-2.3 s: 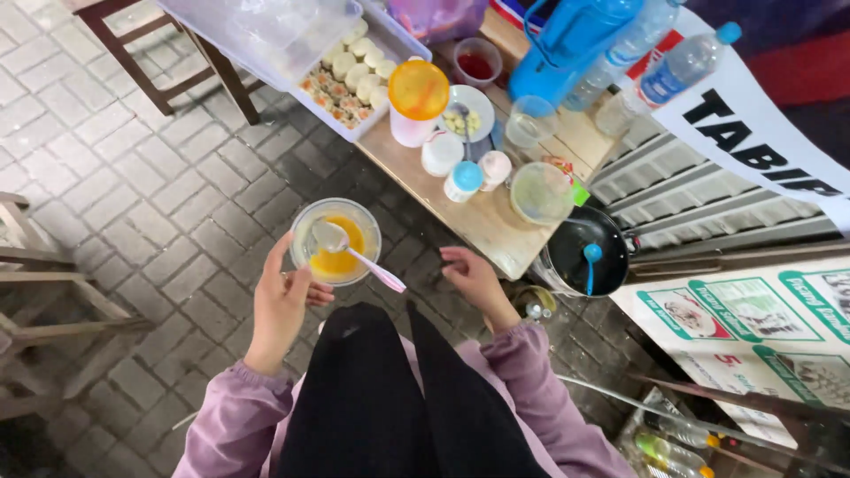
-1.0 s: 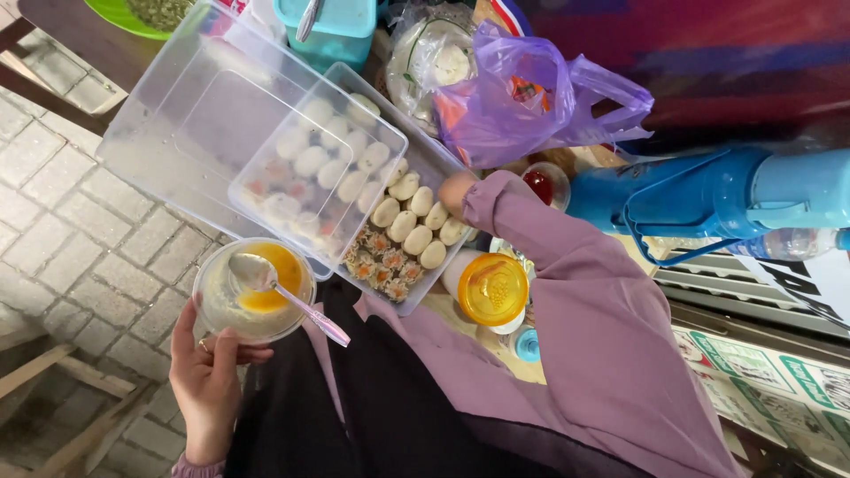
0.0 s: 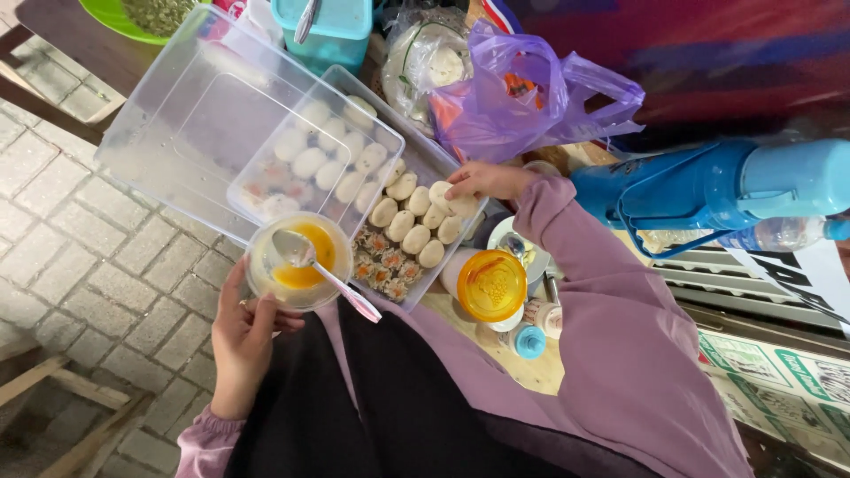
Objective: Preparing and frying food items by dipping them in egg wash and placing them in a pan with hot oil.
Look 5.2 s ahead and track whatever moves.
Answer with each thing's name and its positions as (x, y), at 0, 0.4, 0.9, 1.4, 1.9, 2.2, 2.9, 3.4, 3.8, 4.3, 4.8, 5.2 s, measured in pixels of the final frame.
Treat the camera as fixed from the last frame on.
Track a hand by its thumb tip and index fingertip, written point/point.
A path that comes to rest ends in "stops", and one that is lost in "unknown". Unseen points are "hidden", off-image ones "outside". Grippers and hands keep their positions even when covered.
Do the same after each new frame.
clear plastic bowl of egg wash: (299, 262) (378, 238) (386, 274) (407, 343) (507, 444) outside outside outside outside outside outside outside
metal spoon: (325, 274) (392, 256) (413, 324) (417, 410) outside outside outside outside outside outside outside outside
pale oval food piece: hidden (437, 206) (400, 267) (424, 326) (520, 437) outside outside outside outside outside outside outside
pale oval food piece: (442, 195) (421, 208) (386, 259) (396, 321) (494, 421) (555, 472) outside outside outside outside outside outside
left hand: (269, 298)/(244, 259) (345, 258)/(341, 221) (356, 282)/(365, 243) (374, 337)/(394, 303) (476, 433)/(500, 401) outside/(551, 451) outside outside outside outside outside outside
right hand: (444, 195)/(442, 193) (425, 234)/(424, 204) (384, 283)/(391, 247) (415, 342)/(437, 319) (486, 461)/(494, 436) outside outside outside outside outside outside outside

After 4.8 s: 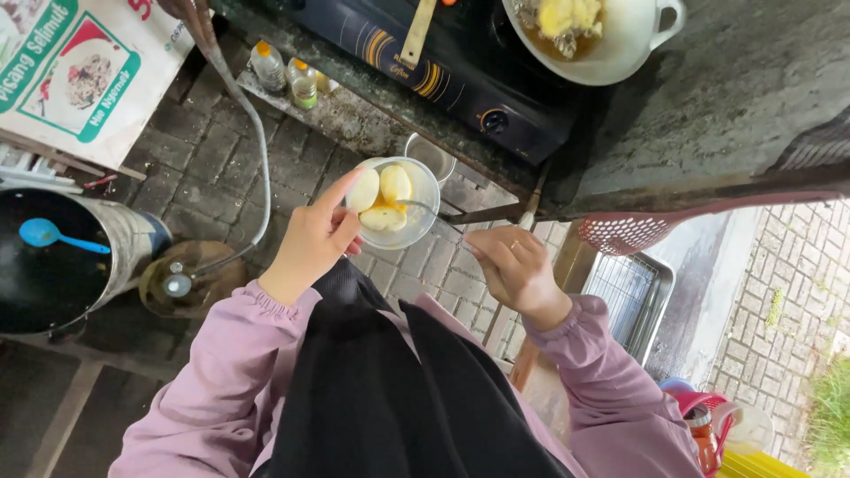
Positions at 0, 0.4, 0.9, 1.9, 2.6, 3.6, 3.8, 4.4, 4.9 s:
clear plastic bowl of egg wash: (394, 203) (391, 111) (415, 66) (426, 23) (414, 34) (411, 29) (407, 39) (408, 45) (415, 32)
metal spoon: (438, 216) (425, 128) (484, 79) (454, 63) (441, 67) (452, 65) (458, 69) (463, 64) (453, 58)
pale oval food piece: (382, 219) (381, 141) (430, 68) (409, 56) (398, 73) (394, 47) (392, 64) (415, 63) (400, 43)
pale oval food piece: (394, 183) (395, 92) (423, 78) (429, 10) (423, 40) (422, 11) (420, 19) (423, 67) (421, 21)
pale oval food piece: (363, 189) (361, 97) (395, 59) (400, 3) (395, 18) (391, 2) (386, 14) (388, 43) (393, 8)
left hand: (352, 214)/(364, 171) (350, 117)/(361, 77) (374, 68)/(383, 35) (384, 26)/outside (371, 34)/(382, 1) (368, 45)/outside (370, 48)/(395, 5) (364, 46)/(376, 12) (369, 37)/outside
right hand: (473, 244)/(464, 239) (476, 126)/(462, 130) (529, 93)/(513, 88) (486, 84)/(479, 79) (479, 118)/(467, 108) (474, 92)/(467, 84) (495, 78)/(481, 79) (515, 86)/(499, 84) (495, 87)/(484, 81)

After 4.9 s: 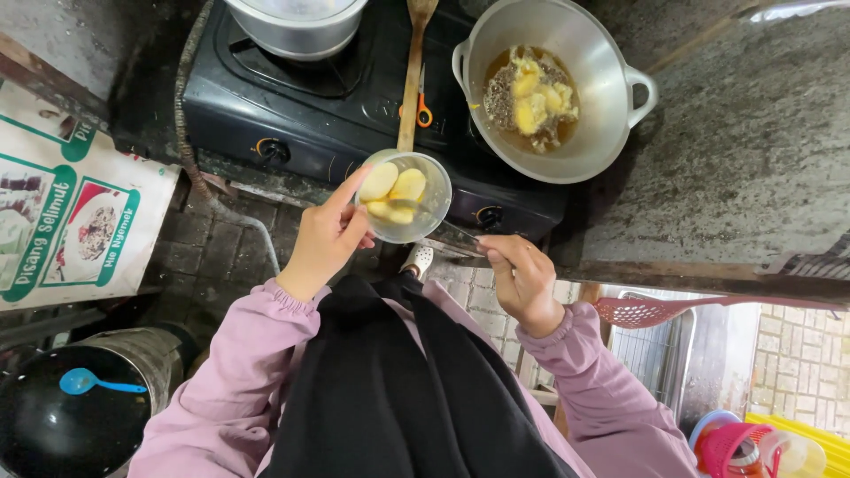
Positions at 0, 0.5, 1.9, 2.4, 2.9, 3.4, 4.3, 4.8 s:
clear plastic bowl of egg wash: (404, 197) (402, 206) (457, 129) (458, 124) (462, 136) (461, 164) (442, 180) (438, 192)
metal spoon: (445, 224) (437, 222) (600, 145) (597, 126) (604, 126) (556, 165) (499, 204) (487, 205)
pale oval food piece: (392, 211) (384, 220) (549, 127) stops
pale oval food piece: (408, 186) (404, 197) (458, 147) (457, 141) (461, 150) (456, 170) (434, 195) (430, 210)
pale oval food piece: (379, 181) (380, 188) (436, 126) (436, 119) (440, 129) (445, 142) (421, 169) (414, 170)
left hand: (362, 211)/(369, 169) (368, 223)/(375, 181) (426, 142)/(417, 104) (424, 138)/(417, 96) (429, 150)/(424, 106) (424, 167)/(436, 126) (399, 181)/(417, 139) (398, 191)/(417, 151)
right hand: (490, 247)/(479, 240) (478, 228)/(467, 226) (628, 152)/(622, 153) (613, 146)/(612, 144) (621, 153)/(619, 149) (624, 179)/(611, 179) (544, 234)/(533, 226) (499, 223)/(494, 219)

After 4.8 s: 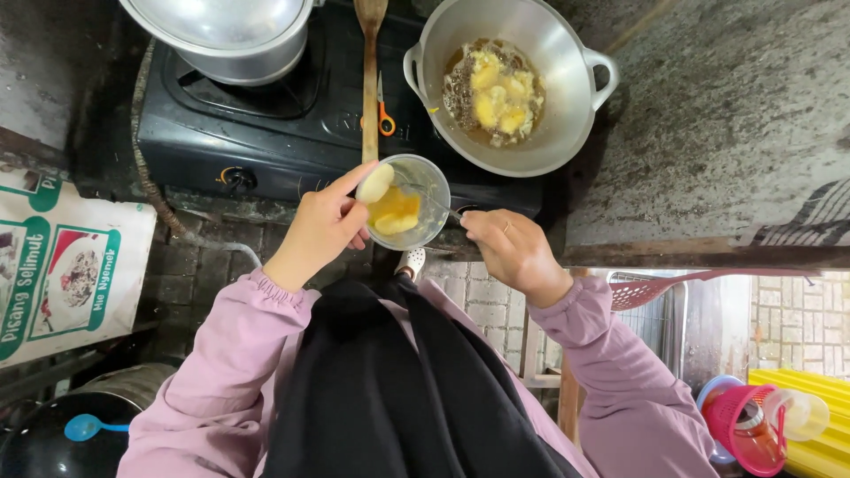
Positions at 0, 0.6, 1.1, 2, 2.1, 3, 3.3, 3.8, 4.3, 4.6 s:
clear plastic bowl of egg wash: (404, 202) (393, 219) (395, 228) (389, 208) (390, 193) (389, 134) (384, 137) (378, 147) (390, 152) (403, 188)
metal spoon: (452, 211) (447, 210) (430, 224) (419, 218) (431, 205) (501, 104) (509, 89) (491, 94) (512, 105) (433, 181)
pale oval food piece: (396, 223) (385, 235) (391, 242) (372, 210) (383, 193) (463, 98) stops
pale oval food piece: (376, 183) (373, 214) (374, 220) (389, 197) (388, 190) (382, 129) (379, 131) (372, 140) (382, 143) (404, 175)
left hand: (362, 207)/(377, 164) (354, 224)/(369, 186) (356, 228)/(377, 191) (358, 221)/(358, 184) (357, 208)/(356, 170) (361, 155)/(344, 121) (357, 159)/(340, 121) (350, 168)/(333, 130) (358, 174)/(349, 133) (363, 198)/(372, 155)
right hand: (466, 228)/(460, 224) (495, 199)/(480, 203) (463, 247)/(448, 245) (468, 213)/(454, 214) (483, 200)/(469, 201) (527, 111)/(521, 113) (538, 101)/(533, 98) (512, 109)/(510, 104) (589, 115)/(567, 116) (455, 207)/(441, 202)

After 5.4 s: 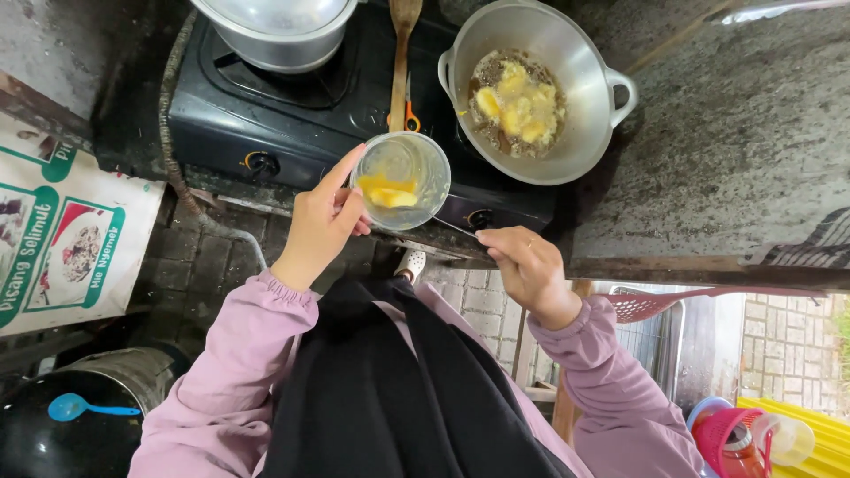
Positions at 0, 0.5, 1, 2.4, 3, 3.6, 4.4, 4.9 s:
clear plastic bowl of egg wash: (401, 179) (406, 191) (408, 181) (442, 172) (418, 183) (435, 110) (420, 93) (432, 106)
metal spoon: (449, 224) (448, 187) (444, 207) (503, 165) (437, 209) (525, 100) (544, 69) (573, 61)
pale oval food piece: (392, 197) (393, 198) (396, 183) (431, 180) (394, 200) (492, 78) stops
left hand: (358, 191)/(363, 150) (363, 199)/(375, 157) (362, 191)/(374, 146) (403, 185)/(411, 146) (395, 204)/(390, 163) (409, 132)/(394, 101) (392, 121)/(370, 84) (396, 128)/(388, 83)
right hand: (486, 246)/(479, 238) (491, 197)/(483, 194) (481, 222)/(473, 217) (537, 189)/(529, 185) (481, 204)/(468, 206) (578, 107)/(566, 107) (565, 83)/(556, 78) (634, 88)/(620, 83)

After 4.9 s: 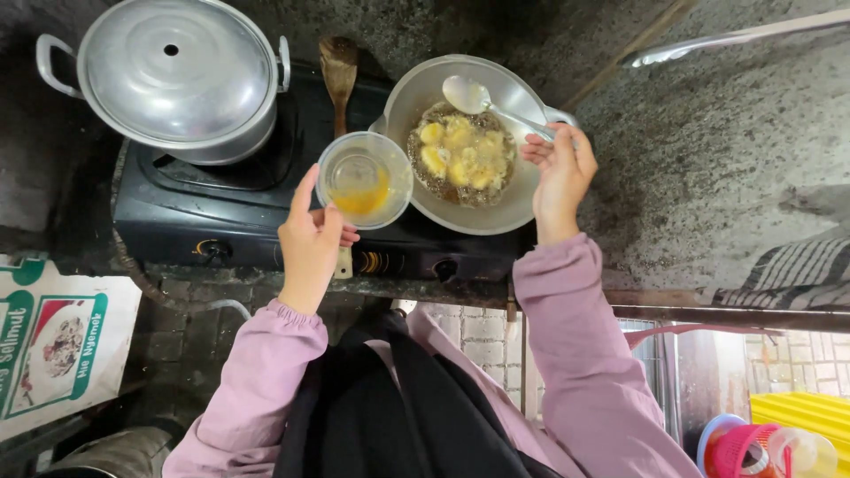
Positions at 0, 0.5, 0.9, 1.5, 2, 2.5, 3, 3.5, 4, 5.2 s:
clear plastic bowl of egg wash: (364, 181) (399, 216) (405, 194) (378, 143) (363, 138) (365, 136) (368, 162) (405, 234) (369, 316) outside
metal spoon: (505, 112) (431, 207) (437, 213) (492, 139) (492, 119) (481, 100) (516, 102) (462, 252) (401, 334) outside
left hand: (330, 208)/(317, 167) (369, 230)/(383, 187) (382, 211)/(382, 169) (347, 162)/(335, 123) (331, 160)/(317, 122) (332, 159)/(316, 120) (335, 184)/(320, 145) (367, 248)/(367, 212) (326, 341)/(319, 302) outside
right hand: (568, 131)/(554, 127) (459, 210)/(456, 204) (480, 201)/(470, 205) (542, 133)/(531, 136) (532, 110)/(521, 113) (512, 101)/(504, 108) (556, 115)/(547, 110) (519, 253)/(504, 247) (455, 380)/(473, 326) outside

